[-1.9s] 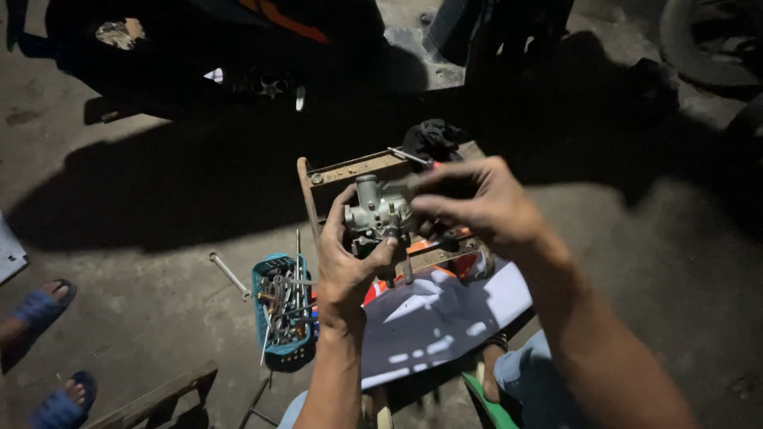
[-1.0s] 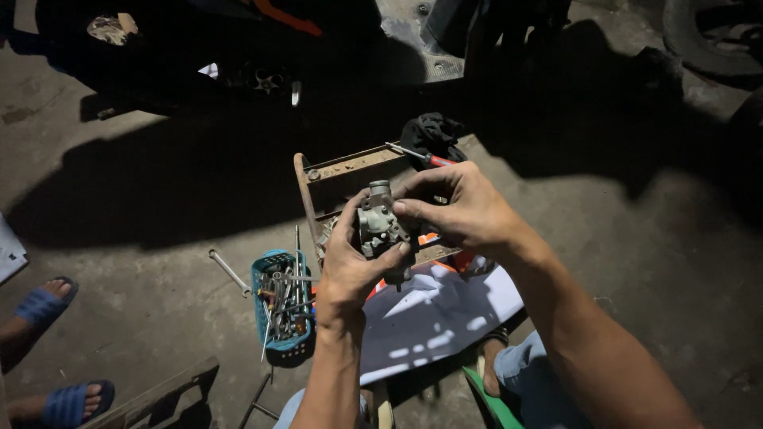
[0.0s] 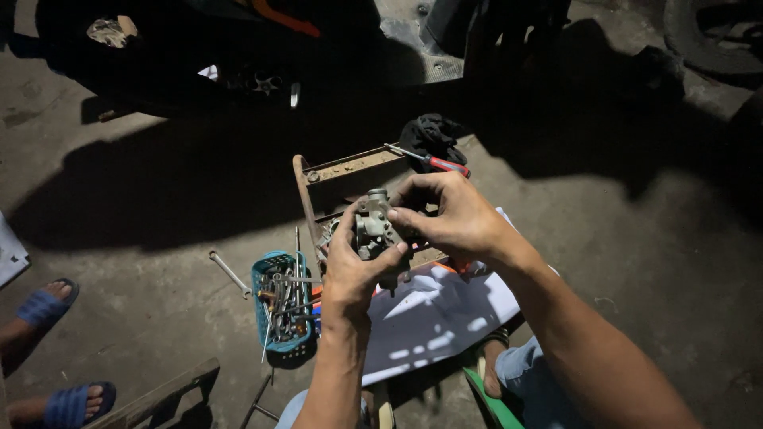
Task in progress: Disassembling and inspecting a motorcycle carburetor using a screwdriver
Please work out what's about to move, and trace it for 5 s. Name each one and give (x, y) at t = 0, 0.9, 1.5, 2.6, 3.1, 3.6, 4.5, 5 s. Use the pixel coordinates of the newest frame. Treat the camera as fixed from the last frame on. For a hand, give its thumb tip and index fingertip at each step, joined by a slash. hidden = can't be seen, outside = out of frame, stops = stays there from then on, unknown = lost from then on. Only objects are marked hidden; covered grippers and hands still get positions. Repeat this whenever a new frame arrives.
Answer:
grey metal carburetor: (379, 229) (361, 225) (363, 226) (360, 224) (360, 224) (359, 223) (358, 215) (356, 217)
left hand: (406, 252)/(377, 200) (382, 249)/(356, 202) (390, 251)/(349, 193) (403, 257)/(353, 192) (401, 253)/(352, 192) (398, 246)/(352, 192) (398, 241)/(350, 186) (392, 248)/(345, 186)
right hand: (396, 221)/(392, 215) (442, 201)/(443, 197) (416, 185)/(408, 163) (389, 227)/(376, 226) (398, 227)/(388, 230) (392, 232)/(385, 221) (394, 223)/(386, 217) (387, 224)/(380, 212)

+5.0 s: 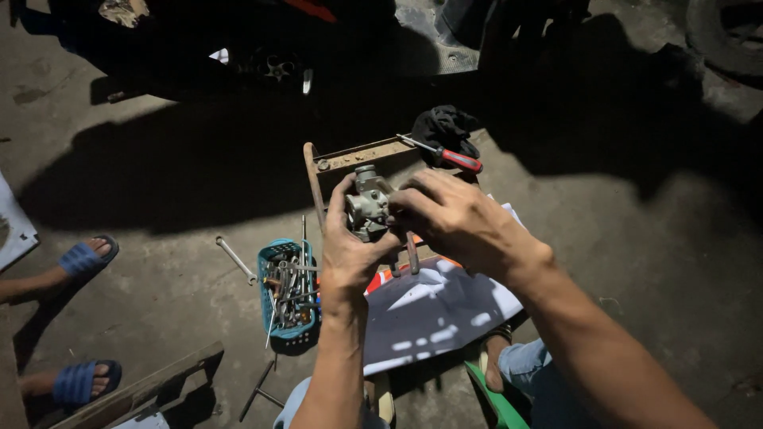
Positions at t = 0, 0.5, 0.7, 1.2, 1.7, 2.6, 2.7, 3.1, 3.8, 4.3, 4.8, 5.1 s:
left hand: (406, 239)/(361, 175) (410, 240)/(365, 175) (417, 248)/(371, 180) (406, 237)/(380, 170) (424, 235)/(382, 170) (418, 242)/(386, 176) (419, 239)/(385, 178) (415, 240)/(383, 177) (418, 244)/(375, 186) (420, 228)/(371, 201) (405, 217)/(364, 201) (415, 218)/(364, 201)
right hand: (404, 214)/(398, 201) (408, 213)/(398, 207) (410, 209)/(397, 206) (412, 214)/(408, 209) (416, 217)/(410, 218) (420, 254)/(409, 213) (421, 247)/(403, 216) (412, 263)/(402, 212) (422, 272)/(411, 206) (418, 236)/(414, 215) (404, 225)/(402, 207) (402, 223)/(406, 213)

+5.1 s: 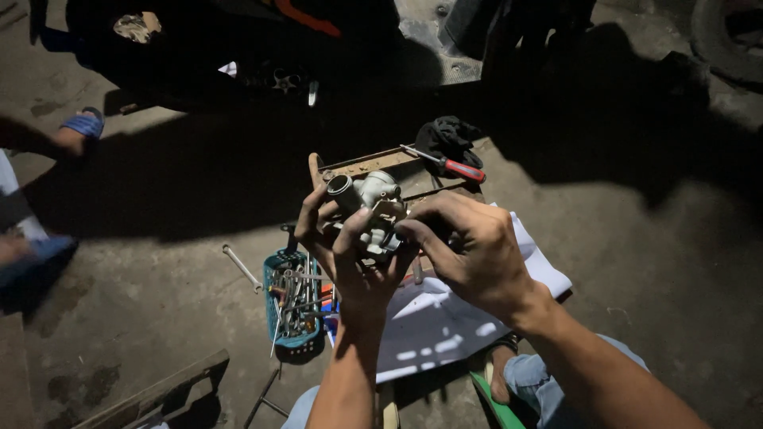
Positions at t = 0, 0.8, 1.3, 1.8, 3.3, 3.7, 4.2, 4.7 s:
left hand: (417, 225)/(366, 209) (412, 226)/(354, 210) (418, 223)/(364, 203) (419, 228)/(362, 204) (430, 241)/(381, 218) (418, 232)/(378, 219) (421, 232)/(392, 218) (414, 243)/(395, 224)
right hand: (404, 230)/(408, 220) (423, 250)/(397, 216) (426, 241)/(400, 212) (422, 239)/(407, 207) (423, 256)/(413, 218) (424, 243)/(412, 222) stops

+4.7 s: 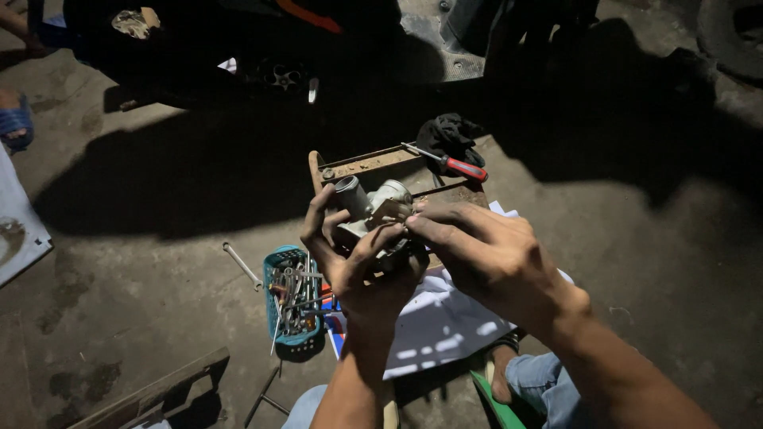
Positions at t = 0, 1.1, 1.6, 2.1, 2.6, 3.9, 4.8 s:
grey metal carburetor: (380, 220) (386, 217) (390, 226) (399, 211) (397, 212) stops
left hand: (418, 244)/(399, 226) (401, 238)/(379, 221) (417, 258)/(367, 197) (424, 244)/(378, 190) (417, 231)/(380, 187) (417, 233)/(374, 198) (407, 236)/(383, 200)
right hand: (430, 246)/(415, 222) (436, 231)/(414, 197) (421, 240)/(412, 220) (415, 216)/(422, 210) (407, 220)/(414, 212) (406, 222)/(414, 215) (420, 216)/(424, 209)

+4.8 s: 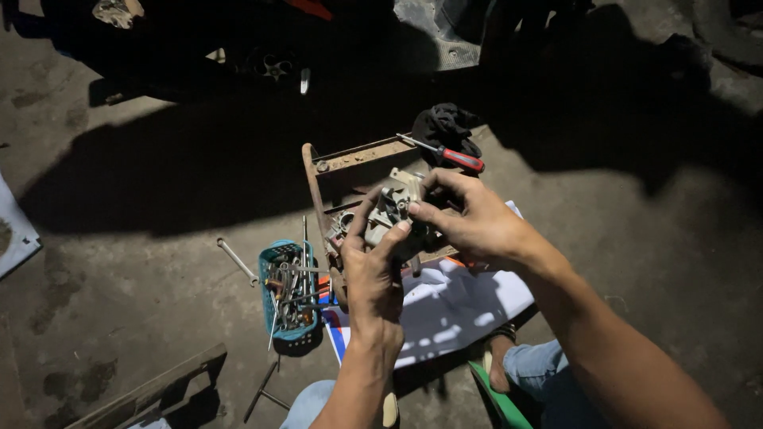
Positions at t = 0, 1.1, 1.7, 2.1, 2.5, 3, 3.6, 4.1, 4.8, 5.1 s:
grey metal carburetor: (395, 212) (399, 216) (394, 224) (390, 219) (391, 218) (392, 218) (387, 213) (386, 209) (368, 203) (365, 204)
red and black screwdriver: (448, 154) (448, 154) (448, 154) (448, 154) (448, 154) (448, 154) (448, 154) (448, 154) (459, 152) (490, 115)
left hand: (404, 230)/(379, 194) (406, 238)/(385, 200) (420, 240)/(391, 195) (418, 234)/(386, 190) (414, 240)/(385, 189) (418, 234)/(385, 189) (409, 232)/(381, 186) (403, 225)/(376, 179) (382, 210)/(343, 171) (372, 211)/(341, 179)
right hand: (417, 210)/(421, 203) (411, 200)/(413, 167) (439, 232)/(416, 201) (437, 230)/(413, 200) (413, 225)/(429, 213) (418, 222)/(425, 194) (411, 218)/(406, 192) (407, 203)/(415, 185) (478, 171)/(479, 150) (480, 127)/(496, 112)

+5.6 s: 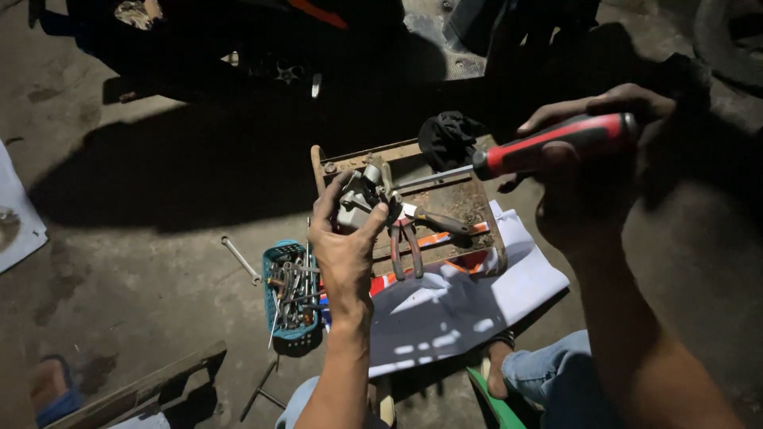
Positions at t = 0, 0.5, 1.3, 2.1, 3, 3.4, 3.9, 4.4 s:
grey metal carburetor: (364, 201) (362, 203) (330, 200) (325, 197) stops
red and black screwdriver: (519, 156) (499, 159) (480, 191) (478, 193) (473, 186) stops
left hand: (386, 210)/(351, 172) (387, 213)/(352, 175) (363, 215)/(328, 170) (358, 213)/(333, 173) (358, 216)/(332, 175) (358, 218)/(330, 176) (363, 213)/(337, 171) (362, 214)/(334, 171)
right hand: (558, 144)/(592, 105) (519, 154)/(570, 108) (510, 220)/(499, 174) (488, 241)/(490, 169) (496, 201)/(501, 178) (494, 175)/(493, 187) (508, 210)/(492, 161) (503, 212)/(491, 164)

